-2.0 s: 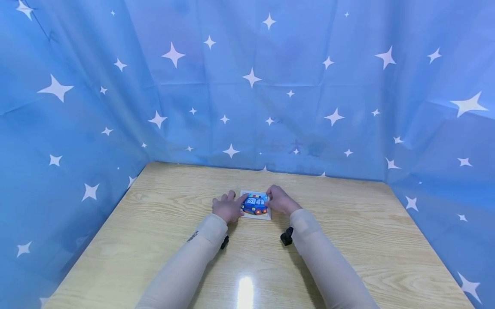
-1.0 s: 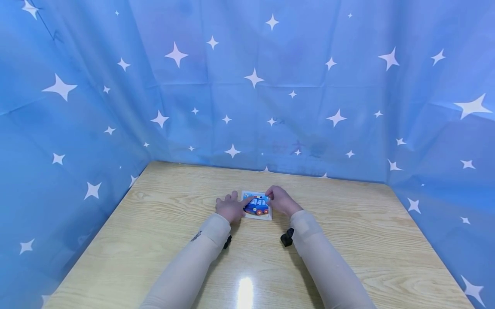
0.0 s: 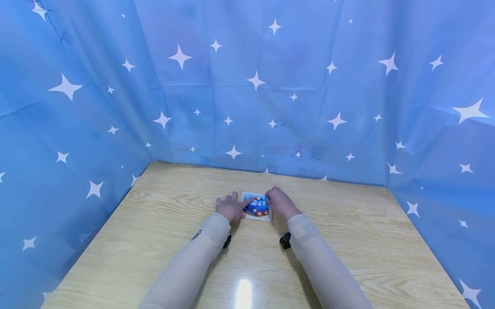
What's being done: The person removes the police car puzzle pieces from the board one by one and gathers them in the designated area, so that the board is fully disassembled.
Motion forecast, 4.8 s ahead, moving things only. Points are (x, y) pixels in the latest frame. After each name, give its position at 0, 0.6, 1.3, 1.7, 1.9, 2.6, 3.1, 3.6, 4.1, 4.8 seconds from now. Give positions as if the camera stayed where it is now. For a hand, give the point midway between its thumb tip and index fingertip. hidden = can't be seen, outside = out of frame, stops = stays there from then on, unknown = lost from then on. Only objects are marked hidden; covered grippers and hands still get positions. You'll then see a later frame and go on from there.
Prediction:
light blue corner puzzle piece: (265, 198) (265, 198) (265, 198) (265, 199) (266, 199) (267, 198) (277, 199) (291, 200) (308, 201) (322, 203)
right hand: (273, 200) (272, 200) (272, 199) (272, 200) (273, 200) (274, 199) (285, 200) (300, 199) (317, 201) (331, 204)

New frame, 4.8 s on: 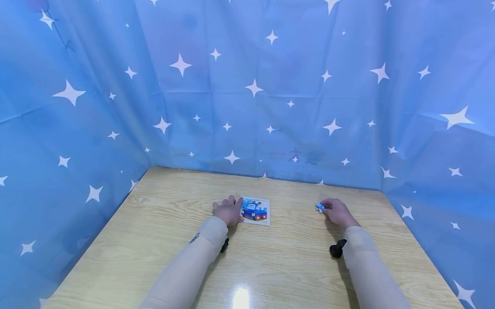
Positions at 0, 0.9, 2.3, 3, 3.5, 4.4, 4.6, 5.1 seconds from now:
right hand: (328, 208) (328, 209) (266, 203) stops

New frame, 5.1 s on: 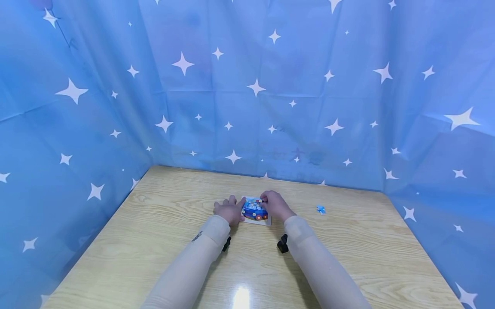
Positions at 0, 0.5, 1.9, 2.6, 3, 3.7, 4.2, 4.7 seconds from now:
puzzle piece with police siren: (259, 202) (262, 202) (279, 204) (293, 205) (298, 206) (302, 208) stops
right hand: (266, 202) (270, 203) (288, 205) (303, 207) (307, 207) (312, 209) (318, 203) (313, 209)

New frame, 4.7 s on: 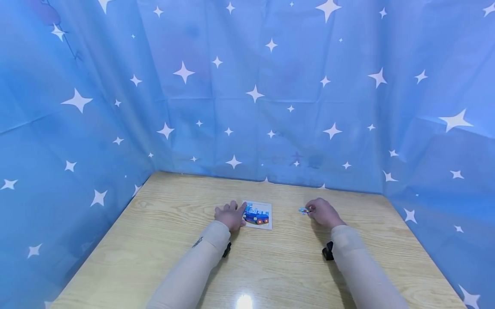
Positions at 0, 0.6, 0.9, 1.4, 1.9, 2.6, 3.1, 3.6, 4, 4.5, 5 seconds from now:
right hand: (313, 212) (313, 211) (299, 206) (264, 208) (257, 209) (257, 209) (257, 208) (257, 208) (257, 208) (260, 207) (268, 206)

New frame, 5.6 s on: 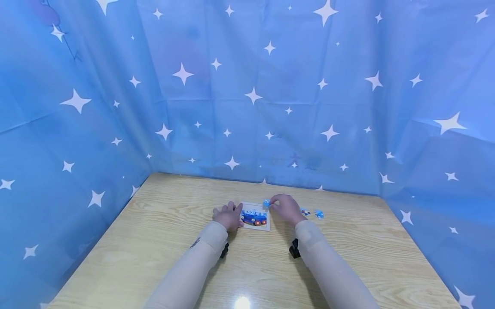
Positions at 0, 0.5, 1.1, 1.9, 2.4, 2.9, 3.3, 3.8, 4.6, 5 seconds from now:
light blue corner puzzle piece: (266, 204) (274, 205) (281, 207) (285, 209) stops
right hand: (276, 206) (283, 207) (290, 207) (294, 211) (294, 210) (283, 209) (270, 219) stops

